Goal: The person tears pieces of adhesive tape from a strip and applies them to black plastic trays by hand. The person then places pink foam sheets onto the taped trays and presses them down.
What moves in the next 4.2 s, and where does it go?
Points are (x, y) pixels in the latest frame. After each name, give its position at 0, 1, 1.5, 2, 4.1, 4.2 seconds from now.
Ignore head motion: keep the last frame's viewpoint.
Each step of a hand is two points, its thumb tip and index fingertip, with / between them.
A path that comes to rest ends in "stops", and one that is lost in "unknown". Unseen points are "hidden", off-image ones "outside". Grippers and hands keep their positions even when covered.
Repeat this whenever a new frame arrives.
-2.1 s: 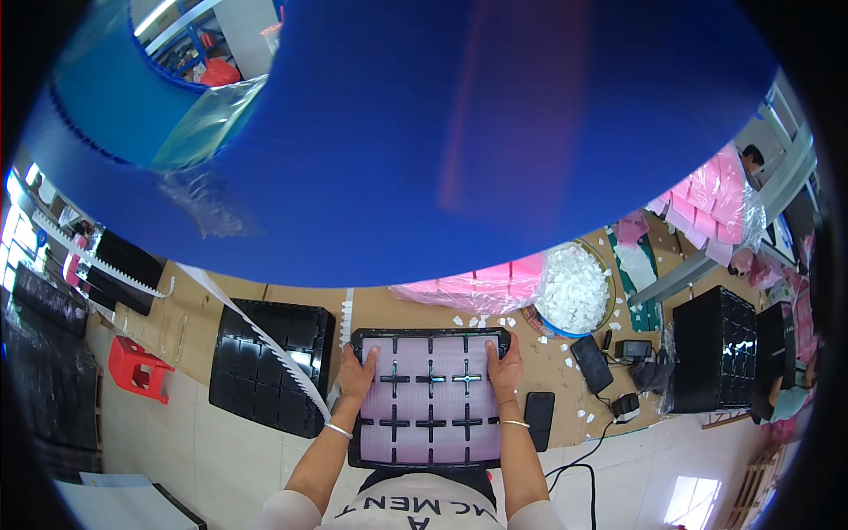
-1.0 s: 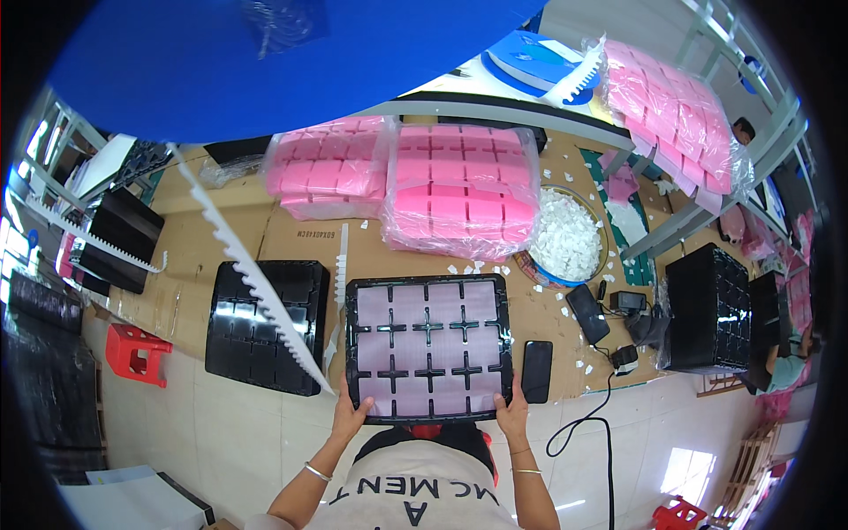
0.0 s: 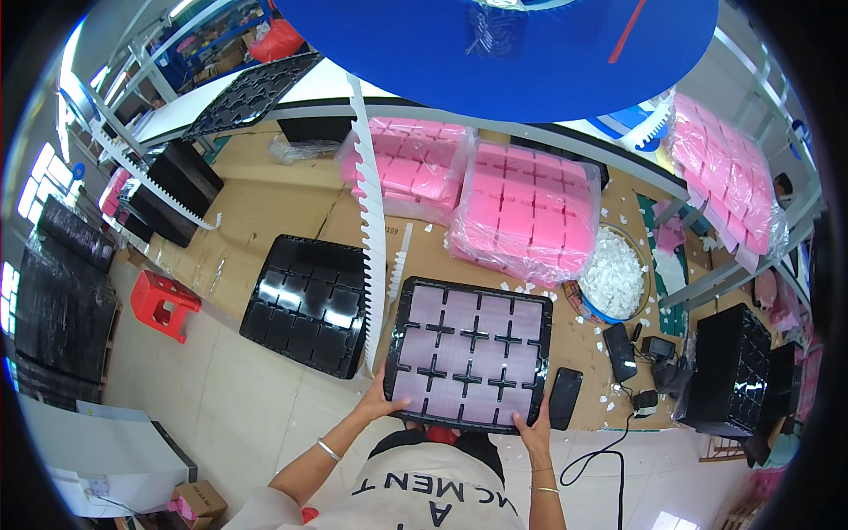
left hand: (410, 402)/(388, 358) (411, 356)/(404, 351) (413, 361)/(403, 349) (408, 355)/(401, 353) (396, 401)/(393, 396) (396, 401)/(392, 395)
right hand: (513, 415)/(544, 390) (473, 383)/(475, 363) (442, 370)/(441, 347) (425, 370)/(422, 346) (415, 383)/(412, 351) (414, 383)/(412, 351)

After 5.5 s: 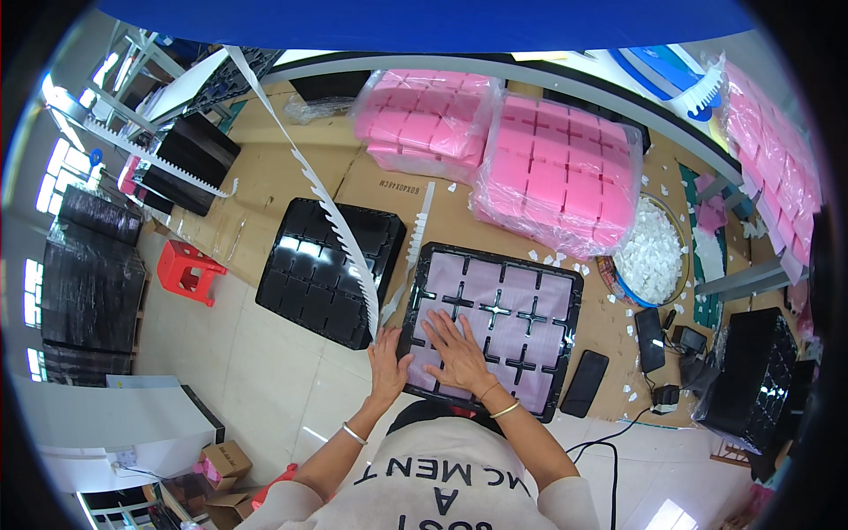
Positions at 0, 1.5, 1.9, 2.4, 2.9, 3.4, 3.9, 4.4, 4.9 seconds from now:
black plastic tray lined with pink foam: (490, 330) (490, 331) (489, 330) (492, 330) (422, 309) (252, 285) (316, 271) stops
left hand: (411, 355)/(398, 330) (445, 384)/(445, 351) (458, 395)/(466, 365) (472, 415)/(493, 381) (320, 392)/(321, 362) (244, 336)/(248, 325) (304, 314)/(292, 322) stops
right hand: (424, 371)/(428, 322) (537, 394)/(572, 373) (537, 384)/(572, 370) (557, 395)/(574, 375) (571, 406)/(540, 356) (489, 338)/(484, 328) (490, 350)/(488, 343) (470, 360)/(468, 352) (459, 364)/(455, 357)

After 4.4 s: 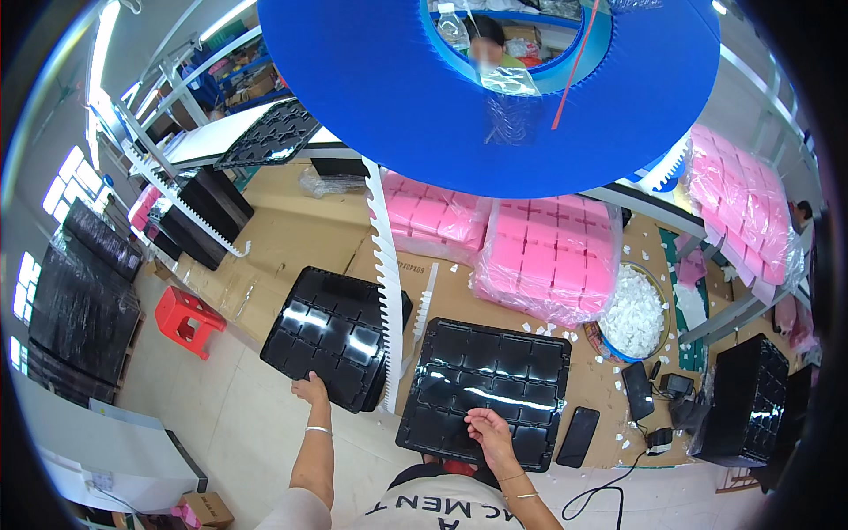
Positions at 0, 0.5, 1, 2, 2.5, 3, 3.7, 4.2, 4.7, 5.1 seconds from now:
short white strip of adhesive tape tabs: (423, 311) (423, 311) (423, 311) (423, 311) (356, 359) (396, 384) (457, 418) (468, 421) (474, 426) (479, 424)
left hand: (313, 374)/(295, 383) (316, 371)/(298, 383) (373, 394)/(366, 367) (401, 368)/(400, 350) (357, 365)/(357, 361) (453, 453)/(457, 444) (451, 421)/(451, 418) (459, 418)/(459, 422) (468, 420)/(468, 426) (472, 419)/(472, 423)
right hand: (473, 419)/(471, 413) (462, 424)/(459, 418) (457, 423)/(451, 418) (412, 408)/(408, 401) (457, 403)/(448, 398) (446, 422)/(437, 422) (480, 426)/(471, 427) (479, 423)/(480, 421) stops

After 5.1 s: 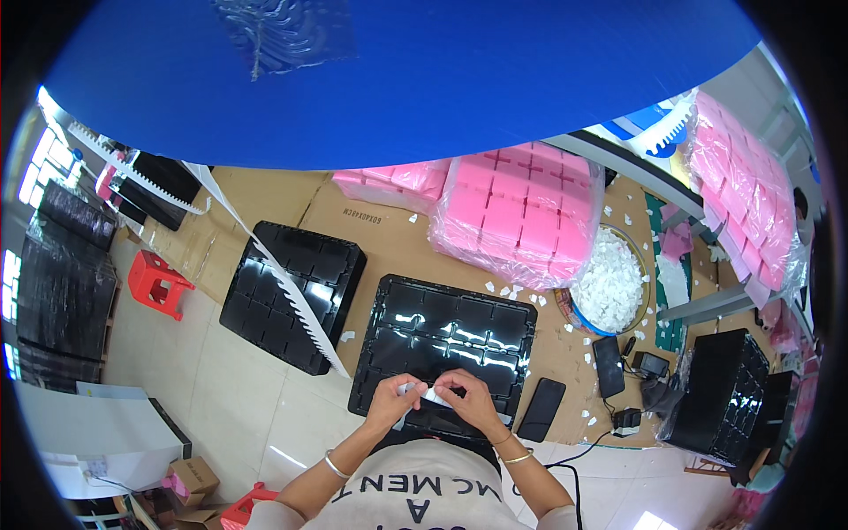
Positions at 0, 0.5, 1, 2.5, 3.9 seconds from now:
short white strip of adhesive tape tabs: (431, 395) (444, 378) (416, 382) (330, 409) (382, 384)
left hand: (424, 387)/(425, 391) (429, 407)/(432, 392) (424, 384)/(426, 388) (349, 414)/(346, 416) (404, 398)/(403, 394)
right hand: (438, 391)/(438, 386) (444, 382)/(440, 384) (439, 402)/(443, 398) (517, 312)/(519, 312) (429, 400)/(423, 398)

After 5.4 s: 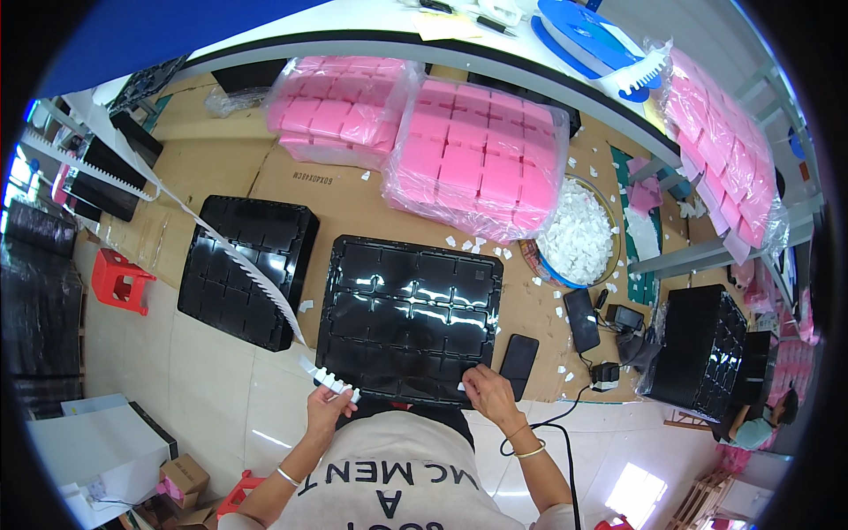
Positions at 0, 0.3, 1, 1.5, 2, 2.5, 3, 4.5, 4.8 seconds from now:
short white strip of adhesive tape tabs: (333, 383) (360, 365) (432, 349) (456, 382) (460, 381) (458, 386) (450, 377) (285, 398) (296, 384)
left hand: (350, 391)/(348, 388) (382, 381)/(381, 376) (448, 373)/(449, 371) (446, 391)/(452, 388) (449, 390)/(457, 384) (443, 388)/(451, 384) (447, 384)/(452, 381) (298, 401)/(297, 402) (310, 388)/(310, 389)
right hand: (468, 382)/(470, 380) (555, 289)/(555, 287) (467, 380)/(452, 399) (464, 389)/(480, 393) (468, 390)/(479, 387) (453, 403)/(458, 399) (459, 406)/(462, 404) (360, 250)/(362, 249) (359, 252)/(359, 247)

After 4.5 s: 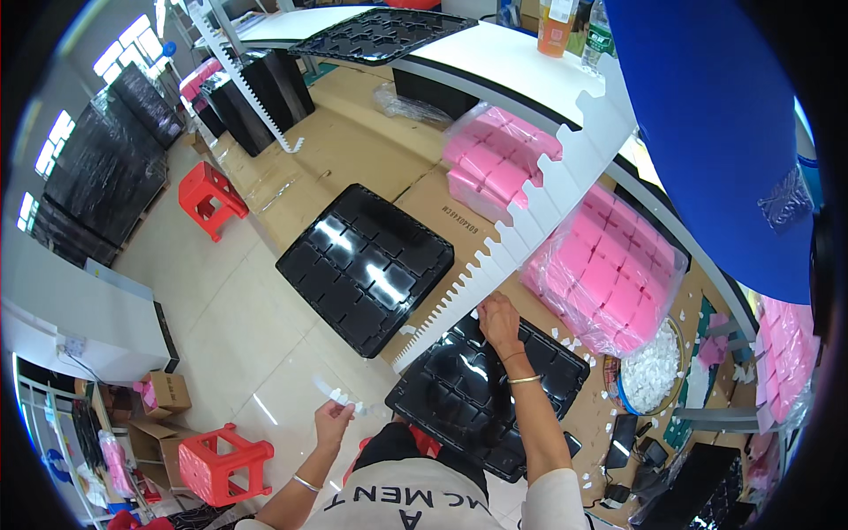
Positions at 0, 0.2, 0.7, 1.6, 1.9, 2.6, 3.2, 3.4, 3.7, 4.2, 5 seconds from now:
short white strip of adhesive tape tabs: (341, 397) (362, 392) (380, 383) (386, 396) (381, 401) (373, 393) (367, 384) (363, 372) (442, 405) hidden hidden
left hand: (352, 405)/(349, 405) (374, 401)/(372, 402) (391, 393)/(390, 394) (397, 408)/(396, 404) (382, 400)/(386, 403) (380, 397)/(381, 401) (374, 386)/(376, 388) (372, 382)/(375, 382) (426, 409)/(432, 405) (467, 213)/(472, 203) (547, 248)/(560, 239)
right hand: (482, 306)/(484, 305) (479, 307)/(482, 303) (478, 310)/(479, 305) (413, 409)/(412, 409) (412, 408)/(414, 407) (417, 399)/(420, 395) (416, 404)/(418, 401) (486, 390)/(485, 389) (606, 389)/(607, 389) (657, 384)/(670, 377) (640, 339)/(642, 334)

